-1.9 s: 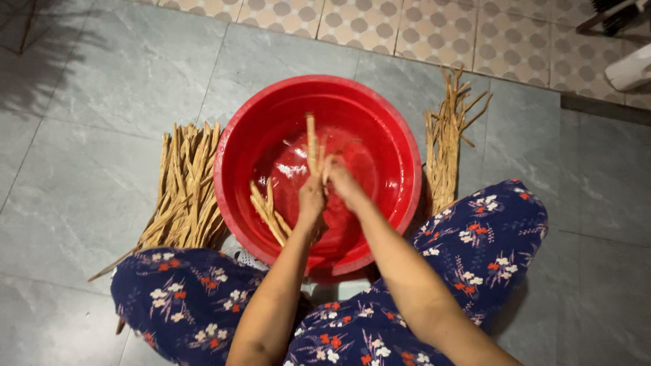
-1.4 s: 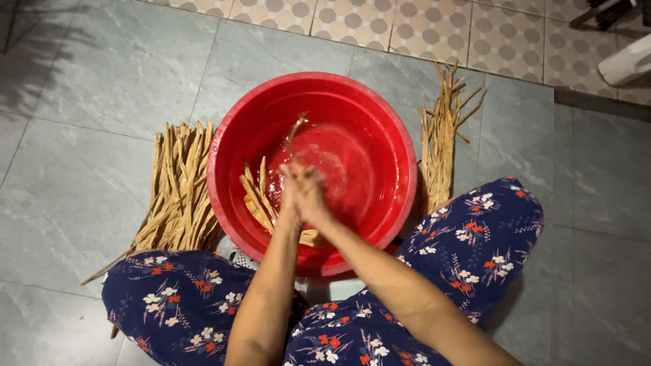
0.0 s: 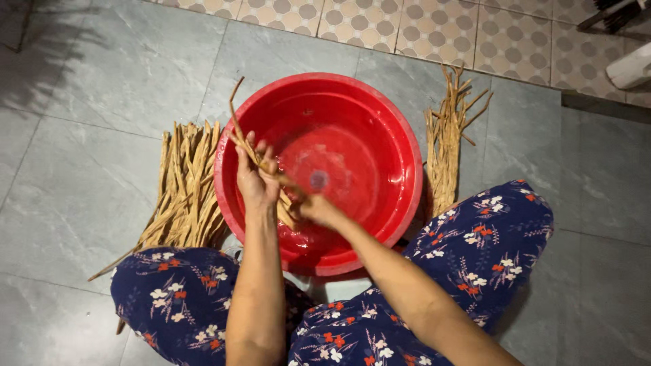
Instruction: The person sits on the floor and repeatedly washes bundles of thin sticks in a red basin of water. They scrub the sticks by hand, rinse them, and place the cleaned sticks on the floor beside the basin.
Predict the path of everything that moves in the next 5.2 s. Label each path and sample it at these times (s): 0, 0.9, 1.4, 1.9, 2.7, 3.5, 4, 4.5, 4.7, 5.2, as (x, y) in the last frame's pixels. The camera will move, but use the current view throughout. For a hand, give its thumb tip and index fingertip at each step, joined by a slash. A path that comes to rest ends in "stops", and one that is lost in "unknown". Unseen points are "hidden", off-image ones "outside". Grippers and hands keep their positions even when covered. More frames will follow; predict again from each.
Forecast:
bundle of thin tan sticks: (277, 181) (300, 184) (303, 178) (308, 153) (316, 161) (317, 181) (312, 188) (311, 190) (326, 183) (337, 180)
left hand: (234, 148)/(250, 136) (292, 166)/(323, 172) (298, 153)/(314, 165) (311, 175)/(329, 174) (320, 180)/(343, 183) (319, 215)/(314, 219) (327, 215)/(330, 223) (332, 228)/(327, 231) (356, 240)/(347, 220) (336, 217)/(325, 226)
right hand: (289, 207)/(290, 203) (311, 173)/(306, 162) (314, 178)/(305, 174) (306, 185)/(309, 179) (316, 173)/(315, 172) (345, 209)/(350, 210) (324, 221)/(326, 229) (325, 216)/(321, 221) (320, 213)/(320, 223) (334, 231)/(332, 231)

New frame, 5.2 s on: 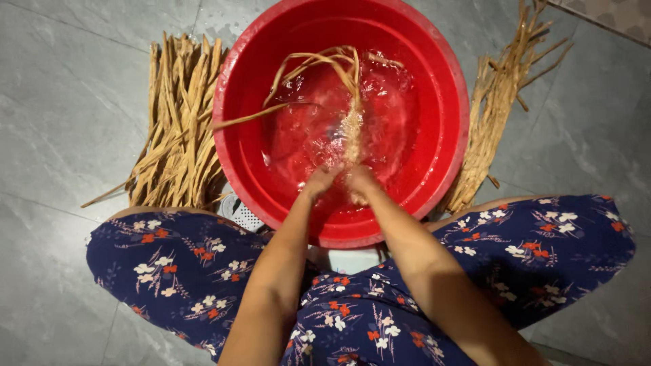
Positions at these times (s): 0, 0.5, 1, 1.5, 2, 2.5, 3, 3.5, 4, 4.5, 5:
bundle of thin tan sticks: (352, 120) (321, 151) (447, 55) (506, 105) (489, 108) hidden hidden hidden hidden hidden hidden
bundle of thin tan sticks: hidden hidden hidden hidden hidden hidden (204, 148) (177, 128) (106, 91) (133, 63) (80, 75)
left hand: (344, 162)/(331, 167) (299, 113)/(306, 110) (250, 33)/(257, 37) (262, 63)/(267, 60) (176, 28)/(175, 27) (219, 141)/(189, 130) (231, 162)/(210, 151) (193, 137)/(179, 131) (124, 103)/(100, 88) (139, 74)/(123, 48) (89, 90)/(73, 78)
right hand: (341, 175)/(338, 174) (352, 186)/(355, 183) (552, 110)/(542, 105) (483, 134)/(491, 133) (464, 134)/(483, 127) (442, 103)/(442, 84) (386, 125)/(383, 107) (353, 118)/(349, 103) (330, 117)/(324, 102) (321, 113)/(318, 84) (322, 117)/(316, 97)

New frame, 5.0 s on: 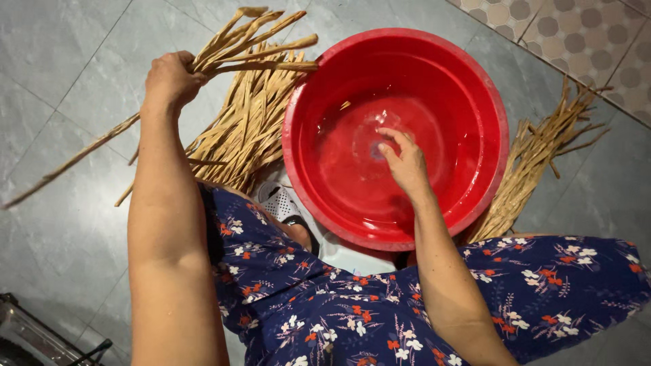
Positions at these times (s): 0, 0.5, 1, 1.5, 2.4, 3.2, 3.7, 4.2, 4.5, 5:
bundle of thin tan sticks: (203, 65) (282, 76) (345, 109) (364, 146) (399, 139) (373, 136) (386, 139) (391, 143) (373, 130) (374, 129)
left hand: (206, 77)/(197, 66) (263, 91)/(277, 79) (366, 137)/(382, 122) (355, 187)/(346, 168) (388, 163)/(397, 172) (364, 156)/(374, 159) (361, 172)/(360, 178) (367, 168)/(376, 189) (365, 153)/(379, 168) (363, 152)/(379, 163)
right hand: (382, 148)/(382, 130) (368, 149)/(415, 97) (363, 156)/(376, 141) (350, 185)/(358, 183) (399, 160)/(391, 160) (355, 168)/(352, 159) (392, 169)/(386, 173) (375, 171)/(372, 173) (364, 162)/(361, 159) (370, 159)/(369, 154)

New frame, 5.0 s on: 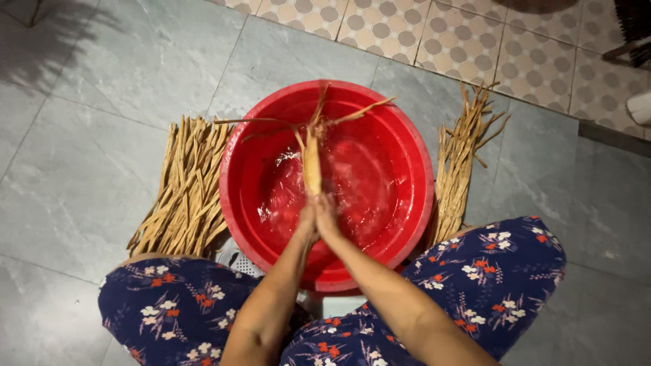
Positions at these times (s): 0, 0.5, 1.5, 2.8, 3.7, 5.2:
bundle of thin tan sticks: (312, 168) (331, 178) (311, 178) (310, 193) (329, 176) (339, 194)
left hand: (309, 191)/(327, 197) (347, 246)/(343, 238) (306, 177)/(330, 181) (312, 175)/(329, 184) (335, 139)/(342, 150) (337, 162)/(352, 166)
right hand: (317, 195)/(315, 191) (329, 193)/(334, 185) (313, 189)/(307, 192) (306, 180)/(314, 178) (342, 125)/(330, 132) (344, 145)/(339, 148)

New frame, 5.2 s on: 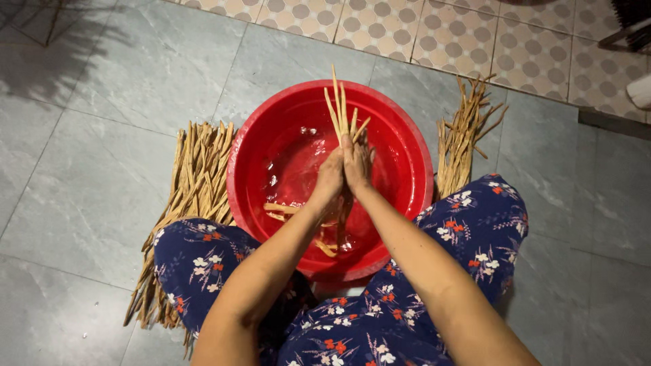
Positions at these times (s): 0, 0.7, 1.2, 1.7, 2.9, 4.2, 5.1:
bundle of thin tan sticks: (343, 178) (322, 194) (324, 198) (343, 193) (338, 160) (301, 150) (335, 141)
left hand: (339, 147)/(353, 150) (300, 132)/(332, 135) (323, 138)/(337, 136) (347, 147)/(362, 149) (322, 137)/(346, 136) (292, 111)/(305, 120) (321, 148)/(342, 160)
right hand: (345, 135)/(341, 139) (320, 154)/(315, 157) (327, 153)/(329, 130) (349, 129)/(343, 121) (341, 145)/(333, 145) (310, 175)/(310, 167) (332, 147)/(327, 159)

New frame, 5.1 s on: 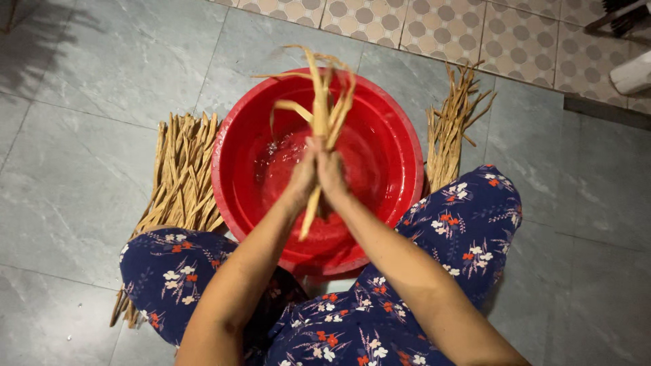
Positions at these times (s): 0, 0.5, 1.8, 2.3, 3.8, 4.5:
bundle of thin tan sticks: (321, 132) (321, 131) (302, 142) (324, 150) (305, 179) (303, 176)
left hand: (308, 140)/(329, 151) (333, 143)/(338, 146) (317, 148)/(317, 149) (340, 172)/(338, 161) (319, 205)/(321, 207) (305, 182)/(311, 187)
right hand: (319, 138)/(314, 150) (340, 121)/(331, 121) (317, 175)/(320, 175) (340, 153)/(331, 160) (317, 217)/(318, 223) (326, 214)/(319, 207)

